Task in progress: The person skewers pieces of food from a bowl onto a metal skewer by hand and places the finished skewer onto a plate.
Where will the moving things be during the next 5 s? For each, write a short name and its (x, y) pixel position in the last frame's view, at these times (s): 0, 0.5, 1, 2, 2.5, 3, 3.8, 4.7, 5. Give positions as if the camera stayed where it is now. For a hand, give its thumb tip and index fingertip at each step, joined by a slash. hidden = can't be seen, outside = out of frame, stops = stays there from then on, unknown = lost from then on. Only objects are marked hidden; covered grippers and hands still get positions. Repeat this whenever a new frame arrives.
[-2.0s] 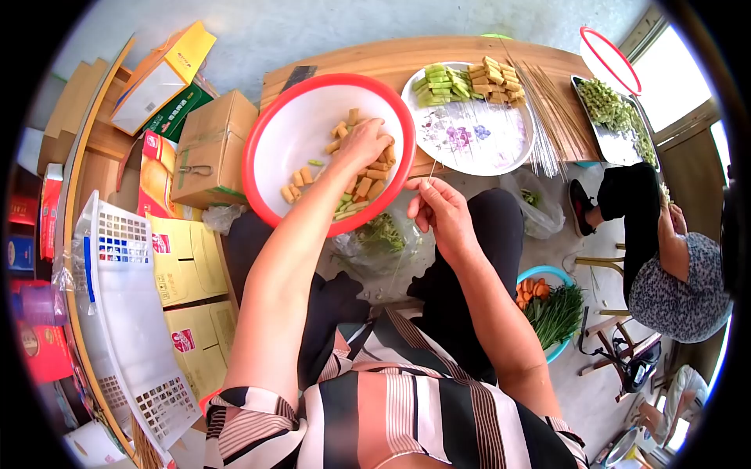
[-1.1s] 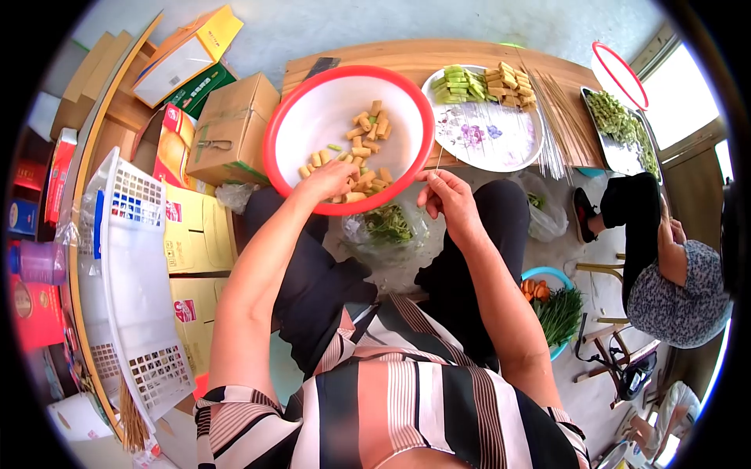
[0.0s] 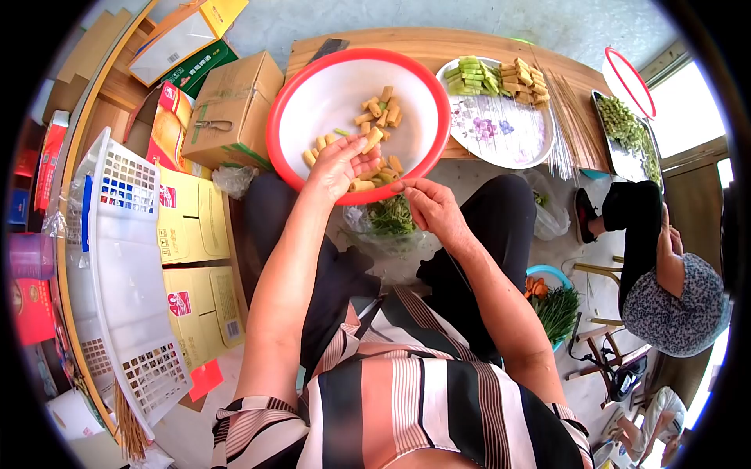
tan food roll: (372, 140) (375, 140) (381, 144) (404, 158) (401, 163) (397, 168) hidden (391, 174) (391, 167)
tan food roll: hidden hidden hidden hidden hidden (363, 136) (355, 131) (363, 135) (381, 148)
left hand: (362, 138)/(369, 138) (363, 140)/(369, 140) (373, 146)/(377, 143) (375, 140)/(379, 143) (361, 186)/(358, 179) (355, 135)/(361, 136) (346, 129)/(353, 132) (355, 135)/(357, 136) (372, 146)/(377, 146)

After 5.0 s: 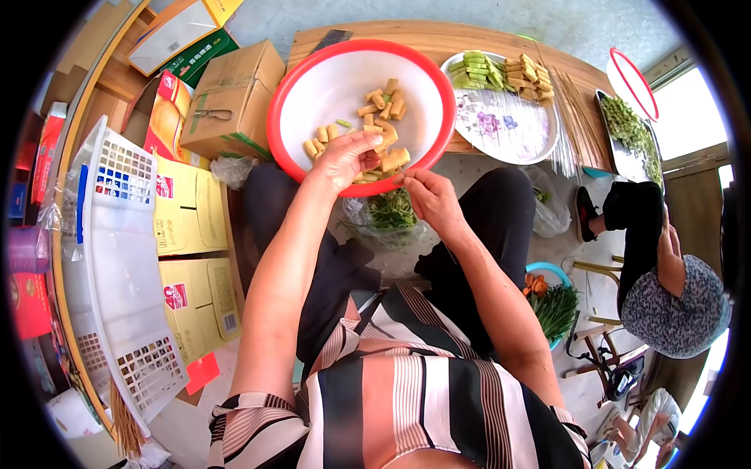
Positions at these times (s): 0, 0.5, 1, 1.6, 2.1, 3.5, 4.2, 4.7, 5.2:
tan food roll: (385, 138) (393, 142) (391, 145) (388, 148) (386, 150) (400, 141) (394, 145) (384, 154) (383, 154)
tan food roll: hidden hidden hidden (358, 117) (357, 117) (393, 129) (388, 134) (377, 145) (376, 145)
left hand: (376, 137)/(380, 136) (376, 145)/(375, 146) (351, 176)/(347, 169) (348, 116)/(357, 118) (347, 115)/(357, 118) (365, 151)/(357, 151) (356, 131)/(358, 127) (346, 121)/(352, 119) unknown

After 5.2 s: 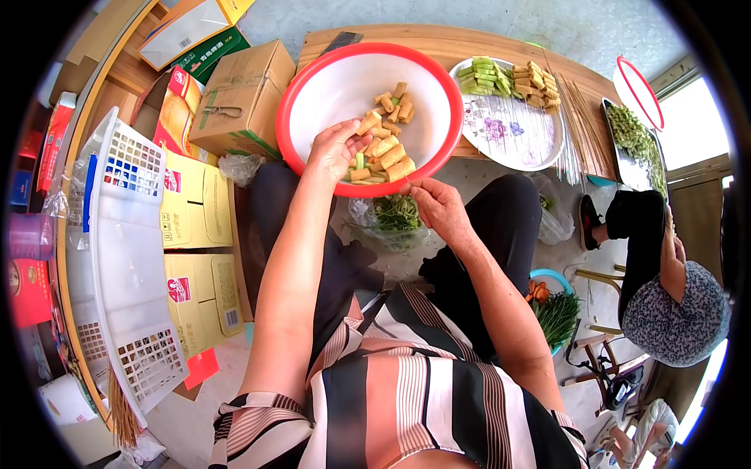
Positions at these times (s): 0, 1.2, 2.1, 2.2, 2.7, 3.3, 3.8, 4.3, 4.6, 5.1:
thin metal skewer: (413, 190) (410, 188) (409, 178) (415, 172) (524, 117) (546, 112) hidden hidden hidden hidden
thin metal skewer: hidden hidden hidden hidden hidden hidden hidden hidden (559, 166) (573, 196)
tan food roll: (400, 169) (399, 167) (394, 148) (399, 144) (513, 95) (551, 93) (552, 101) stops
tan food roll: (391, 156) (391, 155) (388, 135) (391, 130) (510, 85) (548, 84) (550, 93) stops
tan food roll: (384, 147) (386, 143) (381, 124) (385, 119) (505, 75) (546, 77) (548, 84) stops
tan food roll: hidden (380, 133) (378, 114) (378, 109) (501, 68) (544, 70) stops
right hand: (415, 190)/(405, 196) (412, 189)/(402, 194) (414, 184)/(411, 180) (421, 179)/(416, 175) (526, 121)/(520, 121) (552, 96)/(549, 100) (578, 156)/(575, 157) (562, 182)/(560, 185) (559, 178)/(558, 181) (576, 221)/(572, 223)

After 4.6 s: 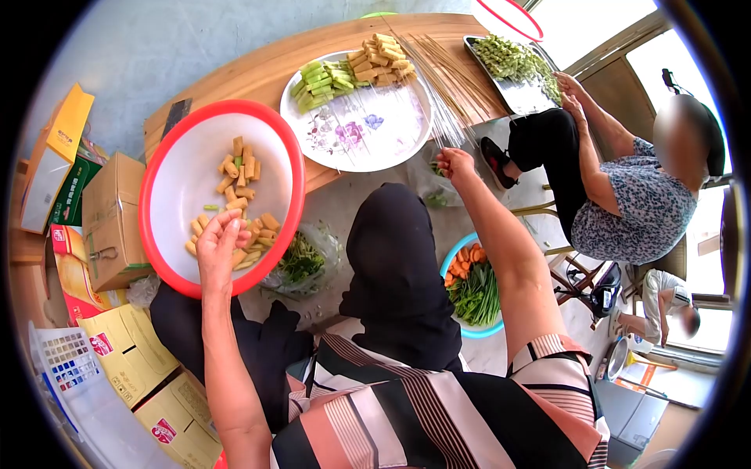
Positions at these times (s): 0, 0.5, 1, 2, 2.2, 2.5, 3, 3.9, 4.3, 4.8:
thin metal skewer: (437, 135) (460, 171) (289, 292) (277, 250) (280, 257) (285, 262) (275, 261) stops
left hand: (235, 221)/(237, 212) (231, 222)/(235, 213) (191, 230)/(203, 212) (217, 231)/(218, 219) (231, 249)/(230, 241) (235, 255)/(233, 250) (211, 221)/(221, 217) (210, 221)/(220, 218) (211, 220)/(220, 221) (219, 225)/(228, 223)
right hand: (442, 148)/(442, 151) (474, 195)/(470, 200) (331, 326)/(333, 329) (273, 248)/(268, 249) (274, 248)/(268, 249) (276, 251)/(270, 252) (273, 258)/(265, 262) stops

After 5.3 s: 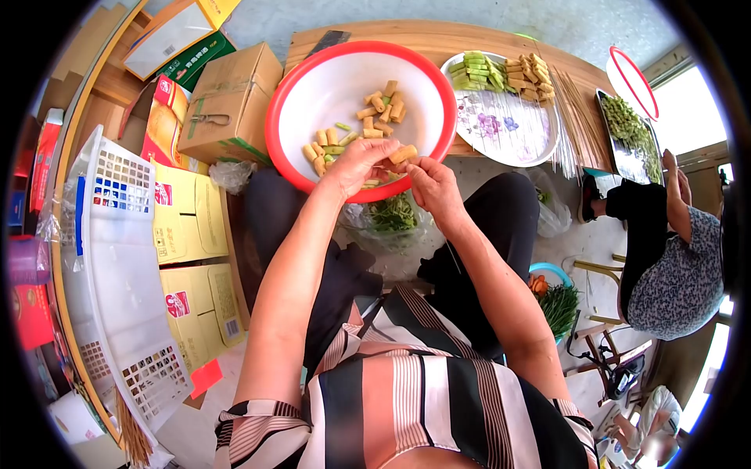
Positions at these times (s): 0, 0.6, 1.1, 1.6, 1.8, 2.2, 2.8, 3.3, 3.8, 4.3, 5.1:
thin metal skewer: (413, 171) (426, 174) (416, 181) (412, 184) (412, 184) (411, 184) (408, 185) (407, 182) (423, 175) (424, 176) (410, 188)
tan food roll: (402, 154) (418, 151) (403, 162) (399, 166) (398, 166) (397, 166) (395, 168) (394, 161) (410, 144) (410, 147) (392, 163)
tan food roll: hidden hidden (375, 123) (374, 122) (373, 122) (372, 122) (377, 132) (388, 148) (407, 134) (407, 136) (386, 153)
left hand: (397, 148)/(403, 151) (381, 177)/(383, 168) (368, 130)/(374, 130) (364, 129)/(370, 127) (363, 129)/(369, 126) (358, 127)/(366, 125) (365, 136)/(372, 132) (370, 136)/(375, 132) (380, 145)/(382, 141) (374, 155)/(372, 144) (362, 134)/(357, 125)
right hand: (411, 166)/(401, 172) (425, 163)/(414, 169) (414, 176)/(403, 180) (411, 181)/(400, 184) (409, 181)/(399, 185) (409, 181)/(398, 185) (406, 182)/(397, 186) (406, 181)/(397, 187) (423, 170)/(410, 174) (425, 173)/(414, 177) (410, 188)/(402, 195)

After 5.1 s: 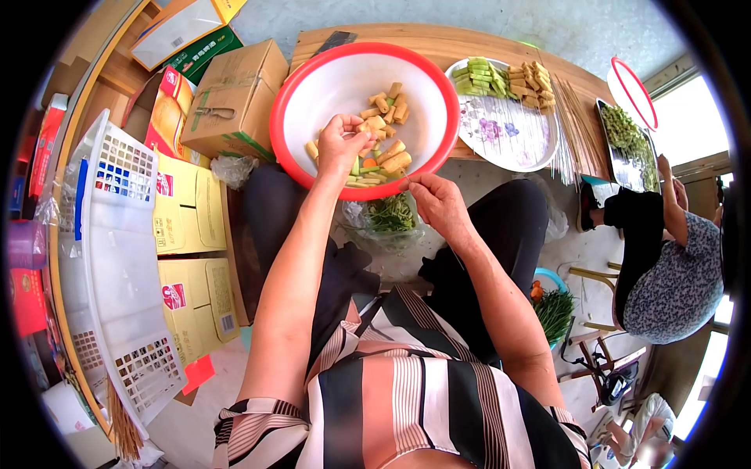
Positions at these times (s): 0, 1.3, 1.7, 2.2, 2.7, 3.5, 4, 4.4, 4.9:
thin metal skewer: (413, 186) (414, 186) (418, 181) (422, 179) (437, 170) (446, 173) (413, 191) stops
tan food roll: (397, 162) (398, 161) (405, 155) (409, 153) (427, 141) (435, 144) (398, 168) (395, 170) (392, 171)
tan food roll: (391, 151) (393, 150) (402, 143) (405, 141) (423, 130) (431, 133) (391, 157) (387, 159) (385, 160)
tan food roll: (371, 125) (381, 130) (393, 139) (396, 135) (418, 122) (427, 124) (382, 149) (379, 151) (377, 153)
tan food roll: hidden hidden hidden hidden hidden (385, 129) (354, 129) stops
left hand: (367, 132)/(362, 124) (374, 136)/(372, 127) (389, 147)/(389, 135) (389, 140)/(388, 132) (390, 127)/(394, 121) (389, 127)/(384, 125) (350, 132)/(353, 123) stops
right hand: (413, 186)/(405, 193) (415, 186)/(405, 192) (420, 179)/(408, 184) (422, 178)/(411, 183) (436, 169)/(425, 173) (448, 171)/(434, 175) (415, 192)/(406, 197) stops

